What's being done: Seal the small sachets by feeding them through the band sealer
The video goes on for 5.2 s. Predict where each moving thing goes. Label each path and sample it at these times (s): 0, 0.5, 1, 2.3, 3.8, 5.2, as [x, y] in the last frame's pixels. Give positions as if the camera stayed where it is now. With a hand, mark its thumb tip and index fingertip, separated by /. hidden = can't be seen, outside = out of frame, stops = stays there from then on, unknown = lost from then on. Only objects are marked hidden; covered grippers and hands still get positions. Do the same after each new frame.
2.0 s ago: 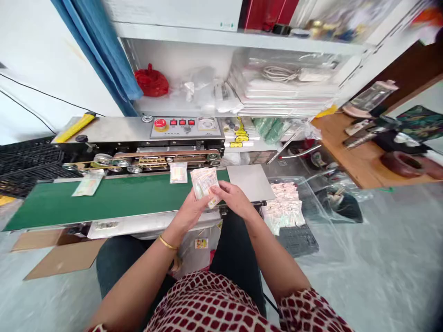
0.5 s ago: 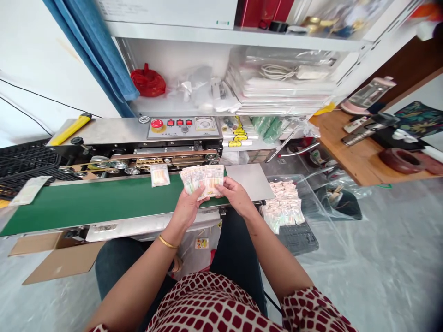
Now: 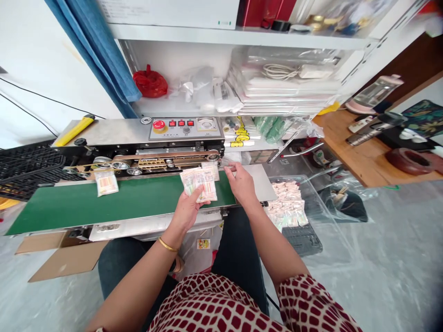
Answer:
small clear sachet: hidden [231, 168] [187, 172] [187, 172] hidden hidden
small clear sachet: hidden hidden [209, 177] [135, 177] hidden hidden
small clear sachet: hidden hidden hidden [223, 167] [72, 184] hidden
left hand: [204, 186]/[203, 180] [204, 185]/[202, 181] [209, 184]/[208, 178] [201, 183]/[204, 181] [203, 181]/[205, 178] [249, 205]/[249, 200]
right hand: [224, 168]/[226, 166] [230, 170]/[229, 175] [212, 187]/[208, 185] [227, 166]/[226, 168] [222, 168]/[222, 169] [301, 227]/[298, 224]

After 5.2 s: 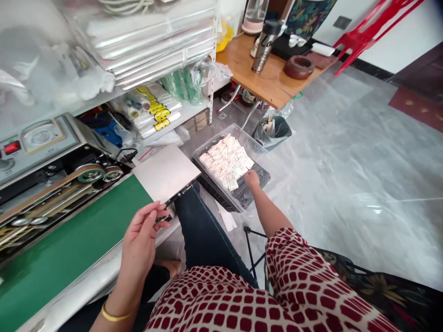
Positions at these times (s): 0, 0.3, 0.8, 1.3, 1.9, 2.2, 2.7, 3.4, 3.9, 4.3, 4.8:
stack of small sachets: hidden hidden hidden hidden [238, 154] [237, 152] [238, 154] [178, 153] [164, 165] [142, 186] [79, 226]
left hand: [156, 212]/[159, 203] [175, 205]/[177, 200] [192, 199]/[194, 197] [195, 200]/[197, 198] [193, 205]/[197, 205] [190, 206]/[194, 205] [193, 209]/[198, 208] [169, 197]/[144, 168] [170, 180]/[151, 156] [147, 201]/[141, 180] [86, 239]/[92, 213]
right hand: [247, 174]/[245, 172] [252, 162]/[251, 157] [242, 162]/[247, 156] [240, 161]/[246, 155] [239, 162]/[246, 154] [238, 161]/[245, 154] [242, 161]/[246, 156] [173, 167]/[177, 147] [163, 180]/[161, 150] [137, 196]/[136, 177] [90, 225]/[97, 217]

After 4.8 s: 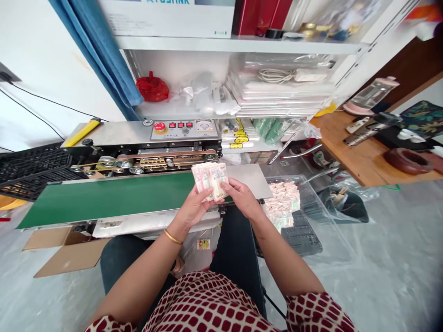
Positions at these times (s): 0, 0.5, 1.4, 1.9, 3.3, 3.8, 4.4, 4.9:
stack of small sachets: [210, 180] [198, 184] [190, 187] [192, 186] [193, 183] [194, 183] [195, 184] [198, 181]
small clear sachet: hidden [213, 183] [178, 173] [178, 173] hidden hidden hidden hidden
small clear sachet: hidden hidden [207, 181] [203, 170] [203, 170] hidden hidden hidden
small clear sachet: hidden hidden hidden hidden [215, 179] [201, 169] stops
small clear sachet: hidden hidden hidden hidden hidden hidden [224, 165] [56, 183]
left hand: [214, 189]/[214, 177] [203, 188]/[204, 181] [196, 189]/[196, 182] [196, 190]/[197, 182] [201, 188]/[199, 181] [204, 188]/[202, 181] [202, 187]/[201, 184] [205, 185]/[203, 179]
right hand: [221, 183]/[215, 181] [215, 187]/[215, 185] [211, 184]/[209, 184] [220, 166]/[221, 167] [218, 179]/[217, 183] [214, 174]/[213, 171] [226, 170]/[225, 174] [209, 183]/[204, 181]

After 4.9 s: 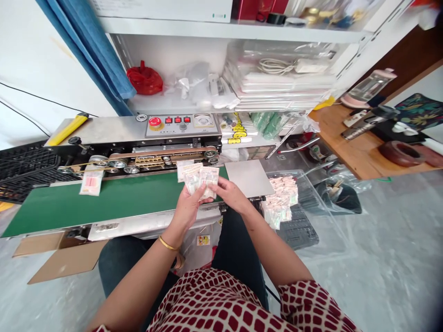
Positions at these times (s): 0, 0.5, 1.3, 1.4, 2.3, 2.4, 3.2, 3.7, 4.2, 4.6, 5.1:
stack of small sachets: [199, 181] [197, 184] [196, 182] [197, 182] [194, 179] [197, 180] [215, 165] hidden hidden hidden hidden
small clear sachet: [210, 179] [219, 164] [134, 176] [134, 176] [134, 176] hidden hidden hidden hidden hidden hidden
small clear sachet: hidden hidden [218, 164] [110, 178] [110, 178] [110, 178] hidden hidden hidden hidden hidden
small clear sachet: hidden hidden hidden hidden [228, 162] [218, 165] [145, 176] hidden hidden hidden hidden
left hand: [207, 185]/[204, 177] [204, 184]/[201, 180] [198, 182]/[199, 179] [200, 181]/[200, 178] [196, 181]/[197, 178] [197, 180]/[199, 178] [206, 186]/[209, 180] [229, 192]/[229, 186] [253, 197]/[251, 193] [265, 203]/[266, 199] [260, 209]/[261, 206]
right hand: [211, 182]/[205, 180] [223, 161]/[225, 161] [225, 163]/[225, 165] [223, 163]/[224, 161] [226, 167]/[225, 168] [222, 167]/[222, 167] [222, 164]/[222, 167] [370, 186]/[359, 184] [285, 214]/[291, 207] [283, 213]/[286, 207] [288, 212]/[288, 208]

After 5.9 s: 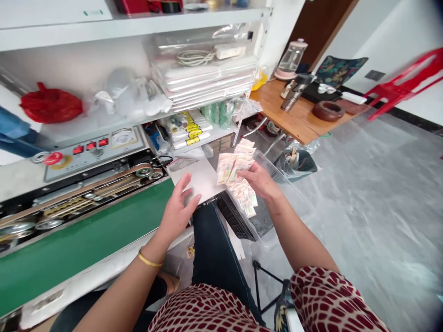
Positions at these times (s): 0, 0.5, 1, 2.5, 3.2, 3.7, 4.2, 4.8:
stack of small sachets: [234, 164] [203, 175] [193, 181] [131, 221] [123, 221] [125, 219] [122, 220] [125, 216]
small clear sachet: hidden hidden hidden hidden [158, 180] [83, 217] stops
small clear sachet: hidden hidden hidden hidden hidden [156, 188] [114, 199] [114, 199]
left hand: [201, 196]/[191, 174] [172, 178]/[175, 172] [195, 193]/[185, 168] [132, 226]/[137, 211] [127, 222]/[131, 212] [125, 218]/[135, 206] [129, 219]/[129, 208] [130, 215]/[136, 207]
right hand: [237, 172]/[236, 161] [198, 178]/[198, 168] [189, 191]/[193, 162] unknown

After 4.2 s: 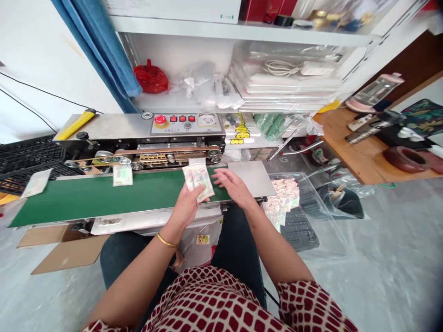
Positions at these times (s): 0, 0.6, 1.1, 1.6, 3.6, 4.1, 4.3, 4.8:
stack of small sachets: [198, 184] [201, 181] [198, 182] [199, 178] [202, 181] [234, 165] [213, 166] [189, 171]
small clear sachet: hidden [224, 172] [207, 167] [207, 167] hidden hidden hidden hidden
small clear sachet: hidden hidden hidden [218, 174] [55, 182] hidden hidden hidden
small clear sachet: hidden hidden hidden hidden [222, 163] [173, 169] [173, 169] hidden
left hand: [207, 185]/[203, 176] [209, 182]/[207, 178] [208, 181]/[202, 178] [207, 180]/[204, 176] [202, 178]/[205, 178] [213, 183]/[216, 176] [212, 186]/[215, 181] [242, 200]/[243, 196]
right hand: [218, 174]/[214, 173] [224, 179]/[221, 178] [226, 167]/[224, 167] [223, 178]/[220, 178] [222, 163]/[224, 165] [231, 170]/[230, 173] [229, 162]/[230, 164] [357, 193]/[361, 190]

